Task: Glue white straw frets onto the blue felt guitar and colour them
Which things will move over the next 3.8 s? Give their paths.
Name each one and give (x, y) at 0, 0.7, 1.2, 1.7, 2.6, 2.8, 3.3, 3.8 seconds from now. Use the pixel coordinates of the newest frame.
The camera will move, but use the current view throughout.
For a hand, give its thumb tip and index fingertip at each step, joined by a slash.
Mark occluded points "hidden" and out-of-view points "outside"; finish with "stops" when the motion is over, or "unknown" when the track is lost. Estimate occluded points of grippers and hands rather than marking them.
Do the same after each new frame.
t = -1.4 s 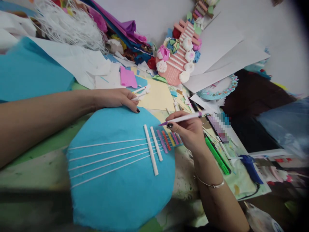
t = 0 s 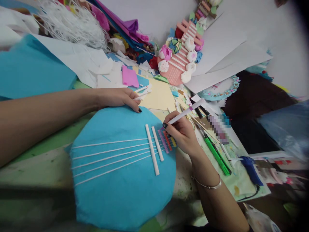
blue felt guitar: (127, 165) (127, 165) (127, 165) (127, 164) (154, 134) (169, 143) (177, 150) (177, 150)
white marker with purple tip: (182, 115) (181, 114) (179, 115) (180, 115) (249, 204) (248, 216) (231, 205) outside
small white marker cap: hidden hidden hidden hidden (133, 88) (130, 115) (157, 146) (175, 187)
left hand: (142, 113)/(132, 103) (142, 113)/(132, 104) (142, 113)/(132, 104) (142, 113)/(132, 104) (146, 101)/(127, 96) (146, 119)/(127, 124) (159, 145)/(154, 152) (184, 192)/(171, 192)
right hand: (166, 126)/(166, 126) (165, 128)/(165, 127) (165, 128)/(165, 128) (164, 129)/(164, 128) (235, 186)/(230, 170) (230, 194)/(231, 182) (220, 198)/(214, 180) outside

